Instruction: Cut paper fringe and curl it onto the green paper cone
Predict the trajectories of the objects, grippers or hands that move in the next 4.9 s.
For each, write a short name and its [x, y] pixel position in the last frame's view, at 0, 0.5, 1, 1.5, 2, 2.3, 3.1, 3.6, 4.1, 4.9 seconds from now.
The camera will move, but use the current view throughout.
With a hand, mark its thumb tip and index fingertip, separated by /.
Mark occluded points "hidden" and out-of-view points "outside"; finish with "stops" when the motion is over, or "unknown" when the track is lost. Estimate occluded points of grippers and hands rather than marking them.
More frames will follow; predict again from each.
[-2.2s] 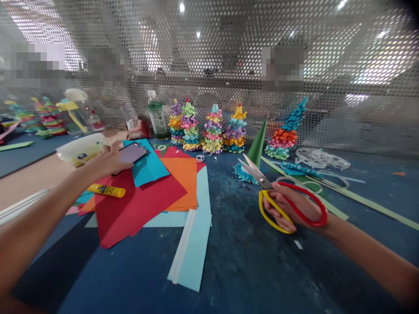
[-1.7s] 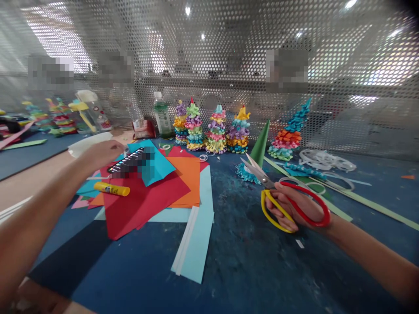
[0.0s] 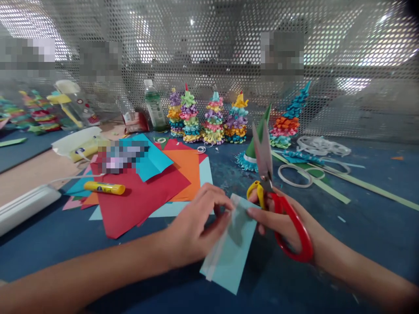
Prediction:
red and yellow scissors: [272, 197] [267, 194] [264, 198] [264, 200] [268, 204] [268, 195] [266, 197] [272, 218] [275, 219] [276, 226]
folded light blue paper strip with white tape: [230, 244] [244, 248] [245, 252] [245, 254] [239, 261] [227, 257] [220, 255] [205, 227] [202, 211] [198, 225]
right hand: [242, 211]/[249, 204] [247, 210]/[250, 207] [246, 215]/[249, 211] [246, 216]/[250, 212] [242, 221]/[246, 214] [242, 214]/[249, 214] [237, 211]/[246, 206] [261, 237]/[276, 230] [260, 240]/[279, 235] [255, 243]/[277, 240]

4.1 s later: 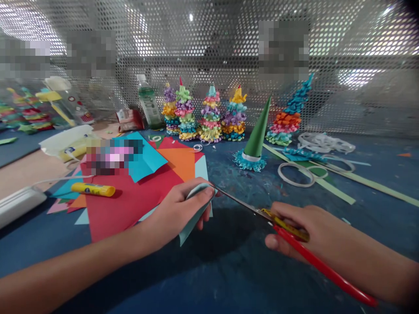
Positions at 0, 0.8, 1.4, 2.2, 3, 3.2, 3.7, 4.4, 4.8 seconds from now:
red and yellow scissors: [275, 222] [276, 231] [272, 230] [278, 228] [275, 231] [274, 231] [272, 225] stops
folded light blue paper strip with white tape: [195, 215] [191, 231] [186, 232] [188, 219] [191, 221] [190, 222] [189, 226] [187, 224] [191, 220]
left hand: [214, 186]/[214, 198] [225, 205]/[223, 212] [223, 206]/[224, 216] [222, 198]/[218, 207] [223, 201]/[217, 209] [221, 201]/[217, 210] [222, 201]/[219, 210] [220, 201]/[217, 210] [221, 206]/[216, 212]
right hand: [258, 246]/[279, 241] [253, 251]/[277, 246] [252, 253]/[274, 245] [267, 259]/[274, 243] [256, 261]/[277, 247] [254, 257]/[273, 245] [256, 248]/[279, 242] [250, 245]/[279, 238] [250, 242]/[277, 239]

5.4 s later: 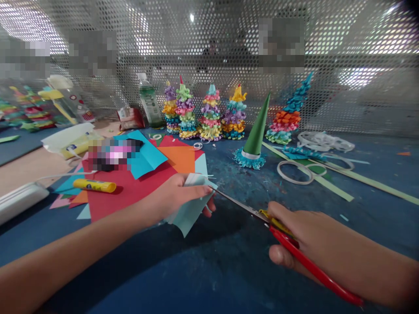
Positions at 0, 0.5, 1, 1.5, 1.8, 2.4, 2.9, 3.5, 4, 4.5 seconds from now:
red and yellow scissors: [272, 224] [269, 224] [267, 226] [267, 227] [266, 227] [266, 228] [258, 225] [259, 223] [261, 227] [284, 235]
folded light blue paper strip with white tape: [189, 205] [192, 214] [191, 223] [191, 227] [189, 227] [188, 228] [185, 227] [187, 222] [188, 222] [203, 232]
left hand: [217, 192]/[211, 200] [222, 194]/[218, 201] [225, 206]/[217, 213] [221, 205]/[220, 211] [222, 207]/[219, 213] [222, 205]/[222, 213] [220, 202]/[218, 212] [218, 202]/[215, 211] [219, 204]/[215, 214] [238, 207]/[227, 215]
right hand: [258, 249]/[274, 239] [255, 246]/[265, 234] [256, 254]/[265, 239] [256, 251]/[267, 239] [253, 252]/[266, 242] [251, 247]/[270, 245] [245, 241]/[269, 238] [242, 245]/[274, 234] [256, 255]/[272, 239] [278, 269]/[289, 250]

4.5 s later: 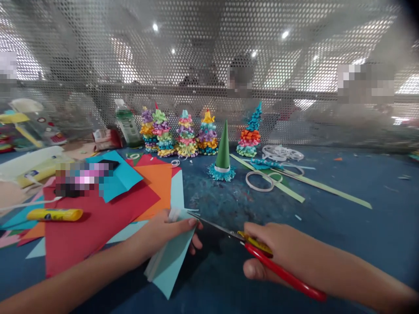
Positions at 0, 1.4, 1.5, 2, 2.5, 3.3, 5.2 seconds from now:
red and yellow scissors: [247, 242] [309, 247] [308, 245] [305, 246] [305, 244] [314, 246] [261, 230]
folded light blue paper strip with white tape: [171, 251] [242, 252] [242, 253] [242, 251] [241, 247] [240, 244] [182, 249]
left hand: [202, 220]/[197, 231] [268, 227]/[262, 237] [267, 227]/[262, 238] [273, 228]/[261, 237] [271, 226]/[262, 235] [267, 221]/[261, 229] [209, 220]/[208, 229]
right hand: [240, 277]/[253, 257] [302, 272]/[312, 256] [302, 272]/[314, 256] [296, 266]/[314, 254] [294, 259]/[314, 251] [309, 274]/[320, 257] [256, 249]/[258, 239]

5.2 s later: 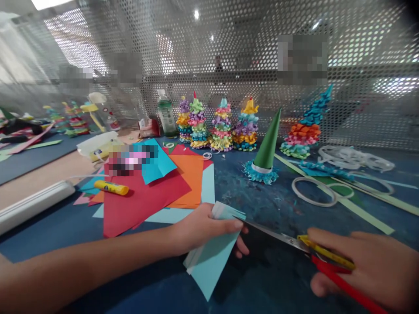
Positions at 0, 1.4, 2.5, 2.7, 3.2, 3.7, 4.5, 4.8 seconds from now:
red and yellow scissors: [313, 252] [302, 258] [302, 258] [309, 261] [323, 266] [321, 268] [315, 262] [312, 255]
folded light blue paper strip with white tape: [213, 248] [213, 244] [214, 242] [215, 240] [215, 238] [216, 238] [216, 241] [215, 243]
right hand: [302, 273]/[306, 262] [289, 285]/[307, 277] [294, 290]/[298, 269] [302, 300]/[299, 267] [316, 300]/[311, 270] [306, 293]/[303, 268] [307, 291]/[305, 259] [299, 276]/[311, 260]

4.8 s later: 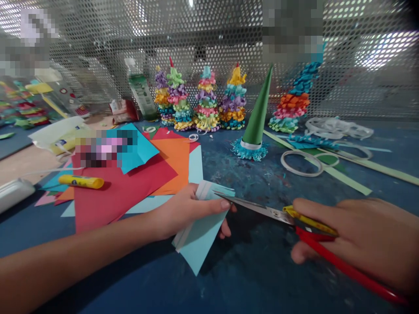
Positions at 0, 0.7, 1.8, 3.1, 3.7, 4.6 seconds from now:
red and yellow scissors: [299, 223] hidden [298, 231] [292, 227] [303, 232] [297, 230]
left hand: [237, 206]/[233, 211] [239, 206]/[235, 212] [234, 197]/[230, 207] [239, 208]/[234, 216] [234, 200]/[228, 209] [240, 207]/[235, 216]

